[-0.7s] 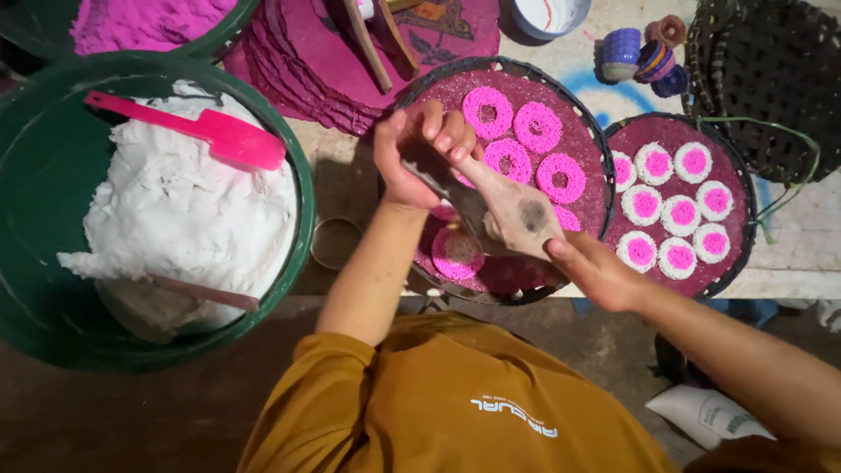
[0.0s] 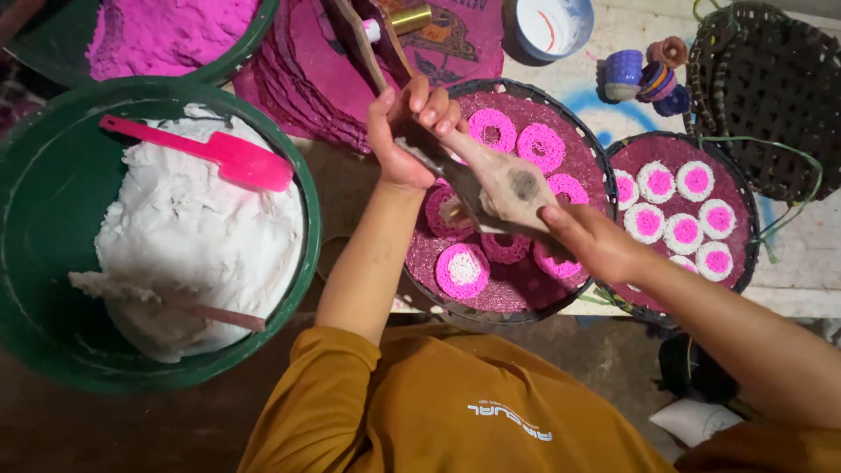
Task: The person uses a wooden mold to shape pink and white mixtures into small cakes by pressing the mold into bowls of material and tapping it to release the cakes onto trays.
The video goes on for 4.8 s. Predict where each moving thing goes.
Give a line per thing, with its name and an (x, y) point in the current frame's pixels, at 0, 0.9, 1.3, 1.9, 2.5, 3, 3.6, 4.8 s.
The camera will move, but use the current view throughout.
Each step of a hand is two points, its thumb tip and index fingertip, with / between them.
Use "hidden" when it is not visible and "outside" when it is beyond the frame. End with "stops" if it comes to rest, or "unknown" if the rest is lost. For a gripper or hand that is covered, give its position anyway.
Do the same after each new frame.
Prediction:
wooden hand press mold with a dark spot: (497, 180) (554, 218) (560, 216) (613, 232) (647, 167) (626, 156) (565, 142) (596, 113)
left hand: (385, 89)/(411, 111) (475, 124)/(492, 148) (492, 111)/(510, 134) (550, 140)/(558, 161) (586, 59)/(596, 84) (569, 59)/(581, 87) (498, 46)/(512, 74) (535, 21)/(552, 52)
right hand: (547, 210)/(544, 239) (600, 255)/(587, 281) (602, 248)/(585, 275) (658, 270)/(641, 297) (691, 209)/(671, 239) (666, 191)/(650, 213) (607, 173)/(597, 195) (634, 141)/(625, 158)

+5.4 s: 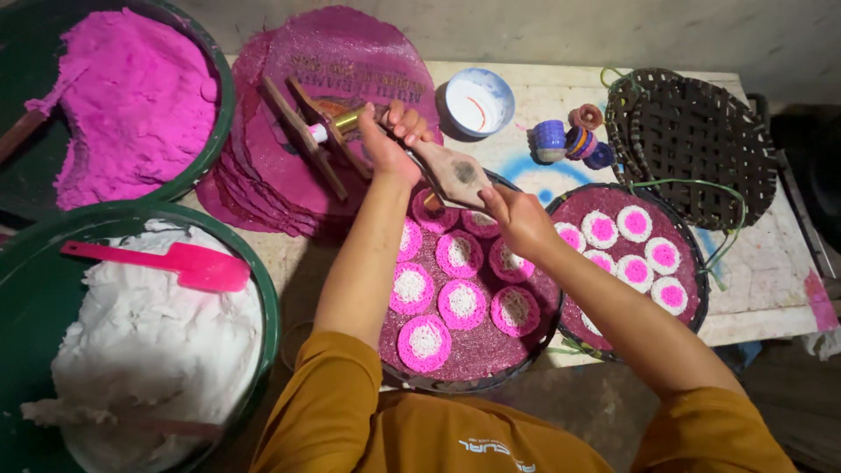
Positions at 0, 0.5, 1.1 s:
wooden hand press mold with a dark spot: (447, 168) (403, 134) (367, 92)
left hand: (372, 101)/(393, 124) (296, 54)/(352, 66) (147, 309)/(168, 291)
right hand: (484, 188)/(490, 202) (454, 164)/(456, 191) (373, 124)/(392, 118)

